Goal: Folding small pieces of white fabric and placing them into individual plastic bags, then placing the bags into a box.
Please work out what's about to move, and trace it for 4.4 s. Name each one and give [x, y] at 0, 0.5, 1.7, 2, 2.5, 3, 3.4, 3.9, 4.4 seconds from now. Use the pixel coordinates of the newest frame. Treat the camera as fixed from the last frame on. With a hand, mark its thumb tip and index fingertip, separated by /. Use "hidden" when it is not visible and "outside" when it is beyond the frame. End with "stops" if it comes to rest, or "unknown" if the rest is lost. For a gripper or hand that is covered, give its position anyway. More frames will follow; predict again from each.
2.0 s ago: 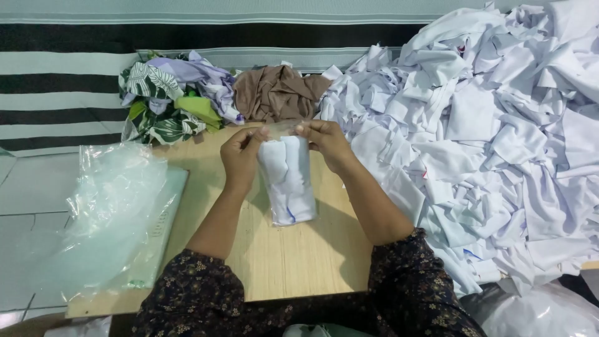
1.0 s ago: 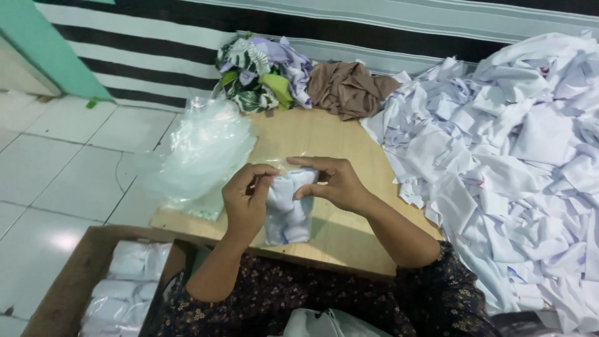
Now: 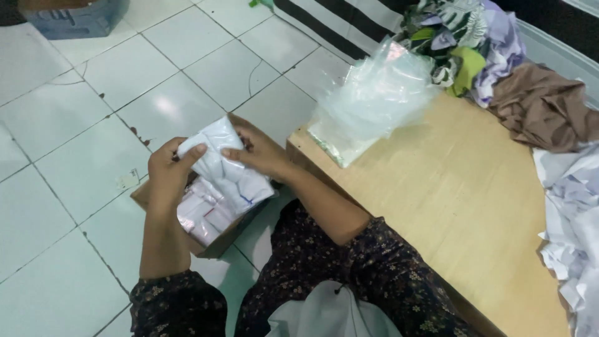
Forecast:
clear plastic bag of folded white fabric: [227, 164] [193, 199] hidden hidden hidden hidden hidden hidden hidden
left hand: [203, 144]/[196, 147] [171, 188]/[168, 193] [370, 123]/[376, 108] [563, 179]/[576, 166] outside outside outside outside outside
right hand: [223, 155]/[223, 135] [206, 212]/[200, 188] [317, 174]/[325, 177] [520, 192]/[519, 187] outside outside outside outside outside

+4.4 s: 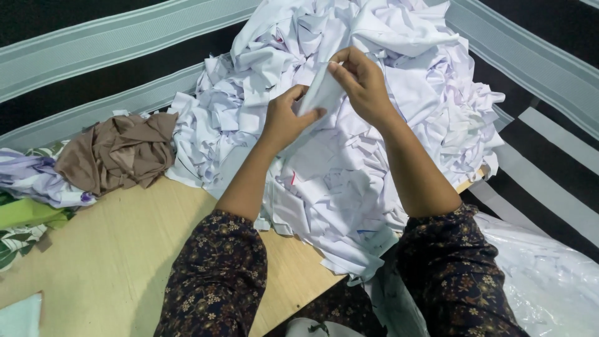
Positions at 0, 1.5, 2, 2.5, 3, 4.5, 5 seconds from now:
wide white fabric piece: [319, 97] [209, 225] [132, 194] [150, 232] [151, 237] [163, 237] [154, 249]
left hand: [321, 115]/[312, 97] [190, 183]/[203, 176] [97, 223]/[90, 221] [132, 271]/[138, 261] [128, 275]/[135, 270] [152, 251]/[144, 245] [219, 198]/[218, 190]
right hand: [333, 68]/[332, 68] [227, 207]/[212, 194] [187, 177]/[184, 167] [219, 226]/[206, 219] [228, 234]/[222, 234] [216, 226]/[218, 219] [261, 164]/[260, 159]

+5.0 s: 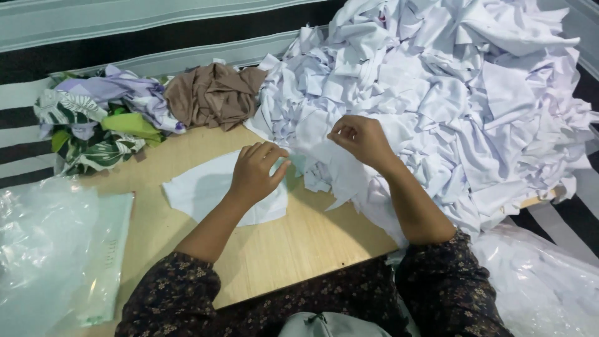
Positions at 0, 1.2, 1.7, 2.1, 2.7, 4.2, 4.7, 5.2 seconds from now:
white fabric scrap with red edge: hidden [379, 159] [346, 146] [250, 179] [243, 176] [240, 179] [231, 179] [220, 184]
left hand: [287, 162]/[287, 155] [397, 139]/[391, 137] [330, 122]/[316, 120] [204, 169]/[200, 168] [200, 181]/[192, 173] [211, 186]/[202, 184] [192, 181]/[179, 172] [206, 175]/[213, 175]
right hand: [335, 138]/[336, 133] [387, 149]/[403, 116] [366, 149]/[358, 122] [300, 166]/[292, 155] [291, 166]/[292, 156] [290, 169]/[292, 161] [287, 166]/[287, 157] [236, 168]/[233, 158]

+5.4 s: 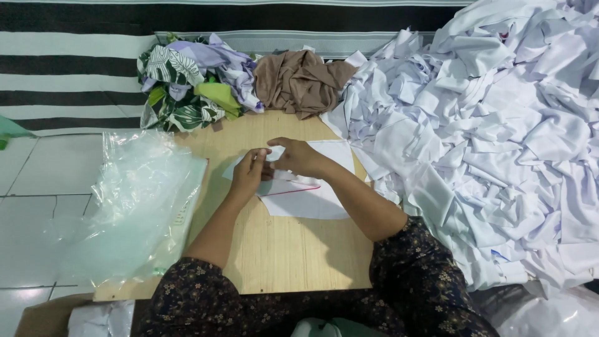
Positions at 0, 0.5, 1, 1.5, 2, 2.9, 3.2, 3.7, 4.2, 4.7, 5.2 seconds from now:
white fabric scrap with red edge: [286, 178] [285, 172] [283, 173] [291, 173] [302, 172] [303, 183] stops
long narrow white fabric strip: hidden hidden hidden hidden hidden hidden hidden [473, 133] [510, 141] [505, 131] [391, 152]
left hand: [262, 151]/[270, 154] [257, 170]/[256, 162] [242, 164]/[225, 150] [239, 162]/[234, 160] [274, 175]/[275, 168] [301, 163]/[295, 158] [377, 155]/[373, 152] [453, 130]/[443, 127] [446, 126]/[444, 118] [421, 112]/[431, 107] [389, 130]/[380, 126]
right hand: [274, 164]/[272, 145] [311, 156]/[322, 156] [307, 174]/[314, 168] [322, 168]/[325, 162] [329, 152]/[335, 149] [360, 172]/[357, 169] [426, 154]/[423, 148] [495, 142]/[500, 135] outside outside [395, 154]/[398, 131]

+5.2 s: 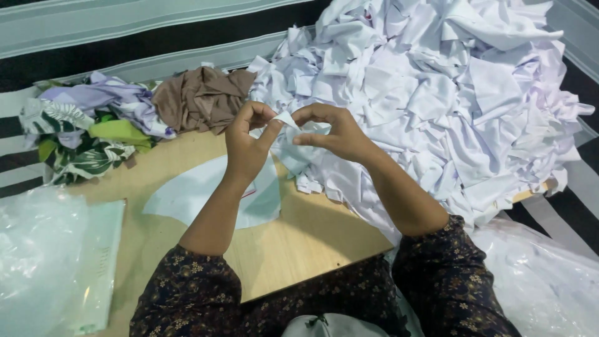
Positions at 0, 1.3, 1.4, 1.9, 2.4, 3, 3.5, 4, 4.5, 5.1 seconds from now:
long narrow white fabric strip: [291, 140] [212, 177] [214, 178] [221, 189] [223, 188] [221, 189] [229, 184] [238, 183] [239, 173] [222, 188]
left hand: [283, 121]/[275, 120] [141, 192]/[143, 186] [140, 194]/[142, 188] [133, 192]/[136, 190] [138, 194]/[139, 187] [144, 187]/[141, 181] [143, 194]/[143, 189] [166, 193]/[164, 191] [181, 194]/[183, 186] [192, 177]/[192, 175]
right hand: [294, 141]/[291, 121] [266, 148]/[255, 146] [269, 150]/[260, 150] [303, 182]/[304, 177] [357, 97]/[364, 73] [280, 171]/[281, 169] [300, 175]/[301, 162] [300, 168]/[304, 161] [287, 152]/[289, 139] [193, 179]/[193, 164]

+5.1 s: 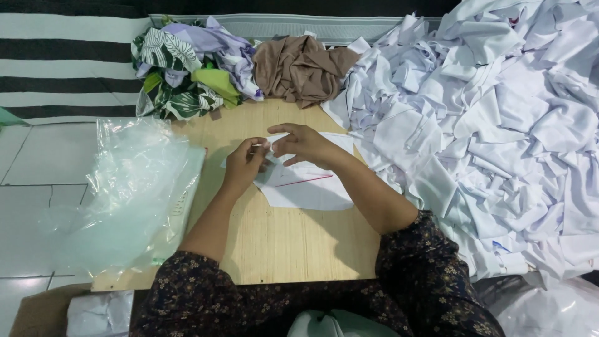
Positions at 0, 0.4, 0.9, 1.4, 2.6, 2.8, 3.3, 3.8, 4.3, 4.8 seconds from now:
wide white fabric piece: [304, 190] [304, 190] [298, 181] [297, 178] [302, 183] [303, 183] [300, 172] [299, 167] stops
long narrow white fabric strip: [289, 164] [301, 161] [293, 161] [293, 161] hidden hidden hidden hidden hidden hidden
left hand: [267, 145]/[265, 144] [275, 169]/[277, 157] [239, 154]/[229, 141] [244, 158]/[243, 153] [294, 181]/[298, 167] [291, 183]/[297, 168] [292, 178]/[292, 171] [285, 173]/[285, 169] [278, 166]/[281, 156] [274, 163]/[264, 145]
right hand: [272, 149]/[272, 133] [329, 155]/[333, 151] [340, 149]/[346, 138] [330, 148]/[328, 135] [346, 162]/[342, 157] [335, 206]/[336, 195] [330, 187]/[331, 183] [334, 172]/[330, 160] [338, 165]/[338, 156] [339, 166]/[341, 154]

